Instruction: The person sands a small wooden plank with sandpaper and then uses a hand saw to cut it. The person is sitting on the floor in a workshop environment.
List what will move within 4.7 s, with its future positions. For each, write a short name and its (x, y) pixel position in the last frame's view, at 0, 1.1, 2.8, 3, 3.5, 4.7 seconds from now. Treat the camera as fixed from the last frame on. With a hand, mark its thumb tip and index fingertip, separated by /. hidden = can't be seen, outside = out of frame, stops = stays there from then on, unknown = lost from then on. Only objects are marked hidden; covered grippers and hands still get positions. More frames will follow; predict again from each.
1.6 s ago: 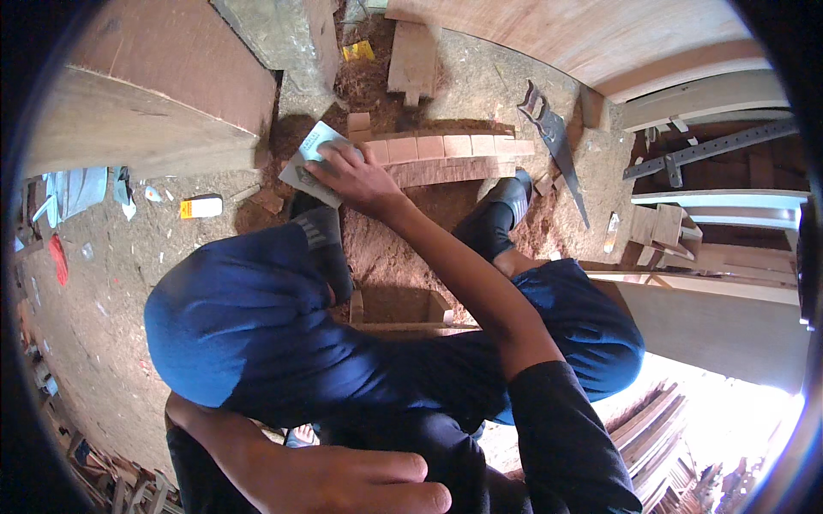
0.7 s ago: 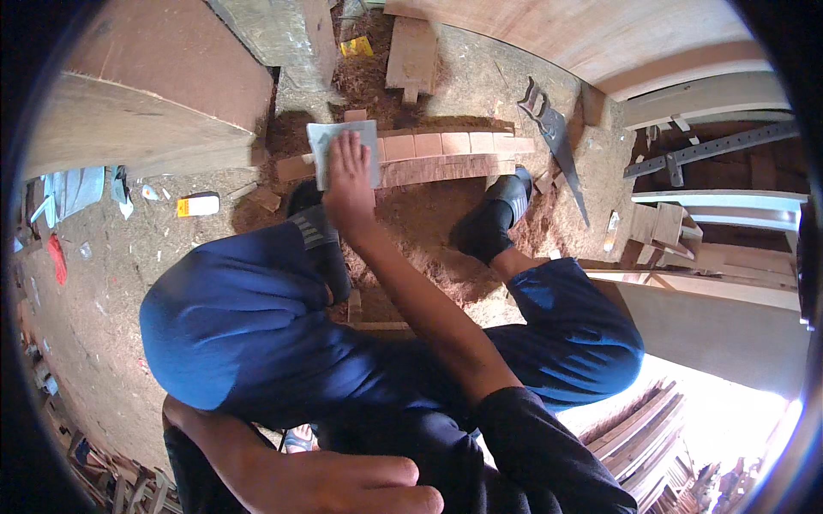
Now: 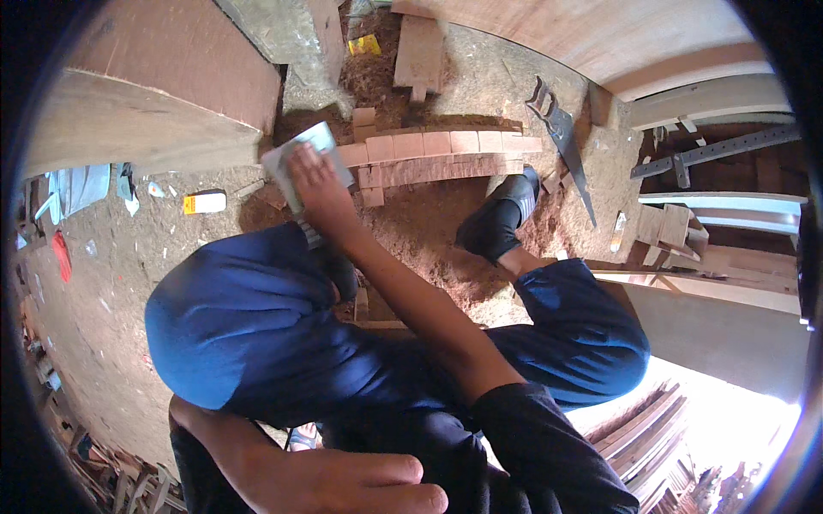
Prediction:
pale blue sandpaper sheet: (306, 164) (429, 139) (529, 137) (517, 134) (493, 131) (358, 145)
right hand: (296, 192)/(291, 157) (415, 173)/(417, 133) (507, 159)/(515, 131) (510, 154)/(516, 129) (497, 153)/(502, 125) (357, 179)/(356, 140)

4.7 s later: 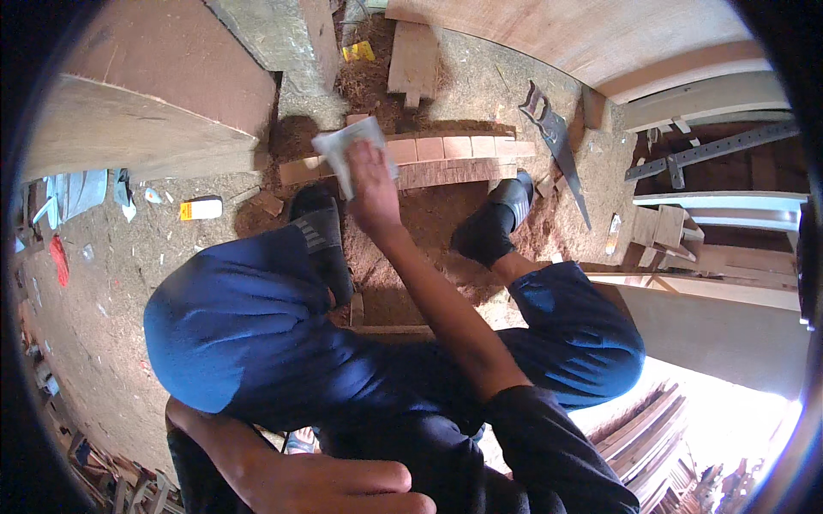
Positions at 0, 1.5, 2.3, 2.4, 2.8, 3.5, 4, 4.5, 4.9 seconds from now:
pale blue sandpaper sheet: (354, 152) (308, 154) (324, 153) (302, 174) (345, 158) (412, 144) (483, 140) (489, 135) (519, 137)
right hand: (352, 186)/(351, 147) (306, 188)/(299, 154) (316, 193)/(313, 160) (315, 193)/(312, 159) (353, 188)/(351, 152) (406, 182)/(412, 146) (462, 170)/(468, 143) (491, 163)/(499, 138) (502, 161)/(512, 137)

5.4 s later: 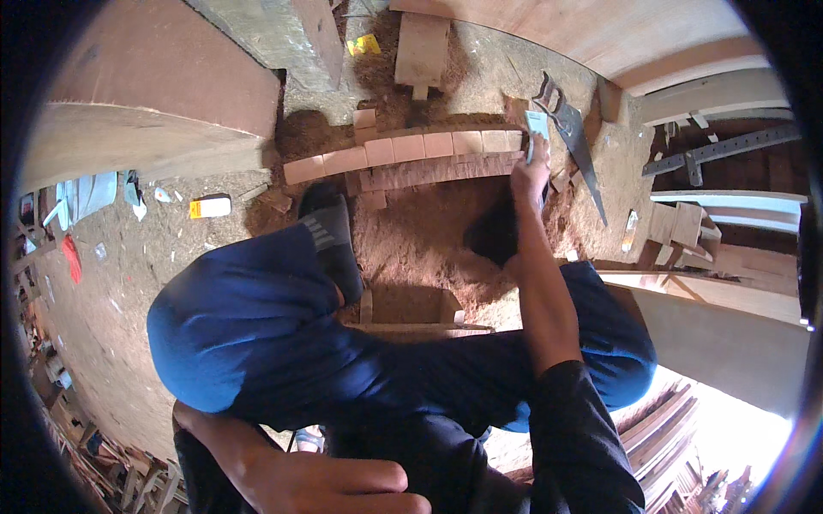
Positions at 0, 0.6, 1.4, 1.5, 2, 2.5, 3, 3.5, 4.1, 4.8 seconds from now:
pale blue sandpaper sheet: (538, 131) (507, 136) (427, 133) (385, 151) (332, 155) (341, 147) (313, 175) (308, 181) (330, 166) (367, 164)
right hand: (518, 156)/(528, 132) (491, 163)/(500, 135) (412, 174)/(420, 138) (391, 186)/(390, 152) (344, 191)/(338, 159) (339, 190)/(335, 158) (338, 203)/(325, 171) (334, 200)/(321, 169) (357, 192)/(347, 159) (374, 195)/(364, 169)

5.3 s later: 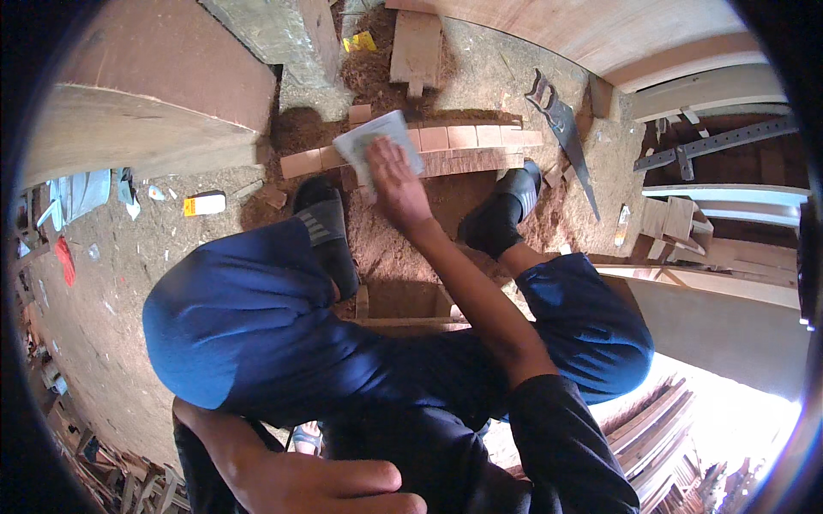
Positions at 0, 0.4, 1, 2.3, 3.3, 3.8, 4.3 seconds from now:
pale blue sandpaper sheet: (378, 152) (454, 133) (470, 136) (500, 129) (526, 130) (499, 127) (497, 127)
left hand: outside outside outside outside/(500, 498) (395, 475)/(431, 426) (334, 166)/(317, 126) (348, 177)/(315, 158)
right hand: (386, 181)/(385, 142) (426, 164)/(436, 130) (441, 164)/(452, 132) (502, 155)/(511, 130) (511, 153)/(521, 129) (501, 153)/(511, 134) (483, 153)/(491, 126)

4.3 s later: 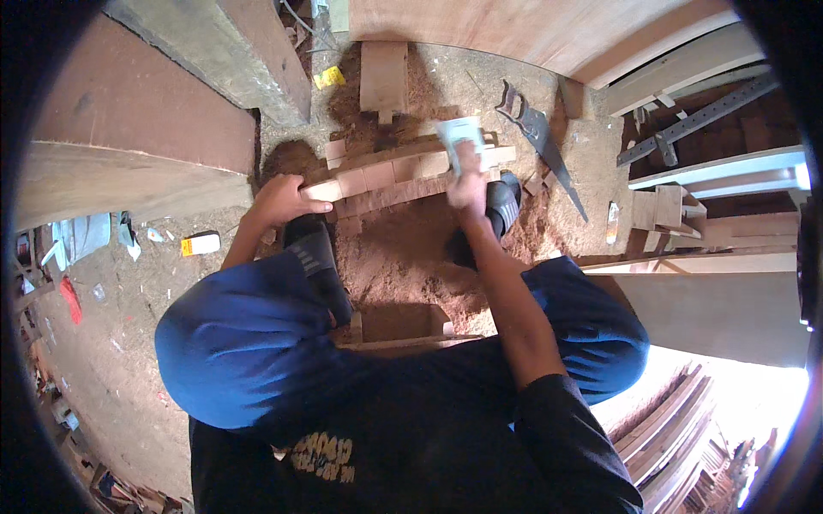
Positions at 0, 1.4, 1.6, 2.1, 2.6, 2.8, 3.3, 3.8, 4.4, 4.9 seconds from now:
pale blue sandpaper sheet: (463, 143) (420, 170) (414, 172) (367, 181) (379, 178) (398, 163) (411, 156) (428, 154) (530, 175) (524, 164)
curved notched wooden plank: (400, 170) (386, 165) (379, 177) (396, 177) (418, 173) (375, 179) (383, 176) (392, 179) (392, 186) (409, 187)
hand saw: (539, 136) (539, 136) (539, 136) (539, 136) (539, 136) (539, 136) (539, 136) (539, 136) (539, 136) (515, 113)
left hand: (324, 210)/(294, 195) (329, 206)/(316, 174) (325, 212)/(310, 179) (335, 215)/(311, 183) (334, 212)/(314, 181) (326, 212)/(307, 183) (332, 210)/(314, 182) (334, 210)/(310, 187) (331, 217)/(322, 179) (331, 224)/(315, 191)
right hand: (453, 170)/(457, 142) (402, 199)/(406, 164) (387, 211)/(399, 173) (364, 213)/(365, 182) (371, 213)/(367, 184) (373, 205)/(379, 175) (410, 193)/(416, 167) (439, 178)/(437, 158) (542, 146)/(546, 140) (507, 113)/(498, 101)

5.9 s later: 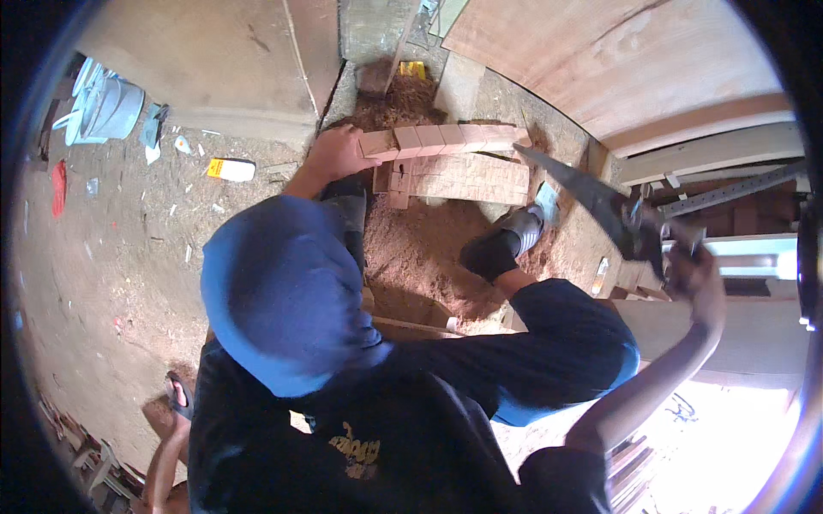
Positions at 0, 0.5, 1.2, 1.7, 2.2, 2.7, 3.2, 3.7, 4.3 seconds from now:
curved notched wooden plank: (430, 139) (432, 156) (428, 153) (430, 157) (437, 154) (437, 150) (435, 154) (435, 153) (431, 145)
hand saw: (615, 212) (485, 245) (440, 239) (444, 246) (450, 266) (450, 279) (448, 265) (457, 276) (456, 255)
left hand: (379, 166)/(361, 139) (385, 175)/(369, 144) (361, 181)/(356, 136) (358, 179)/(351, 145) (358, 165)/(357, 140) stops
right hand: (675, 254)/(677, 246) (477, 314)/(476, 313) (439, 312)/(441, 306) (438, 313)/(440, 310) (441, 331)/(444, 328) (439, 350)/(444, 353) (435, 335)/(442, 339) (441, 337)/(446, 333) (450, 319)/(448, 324)

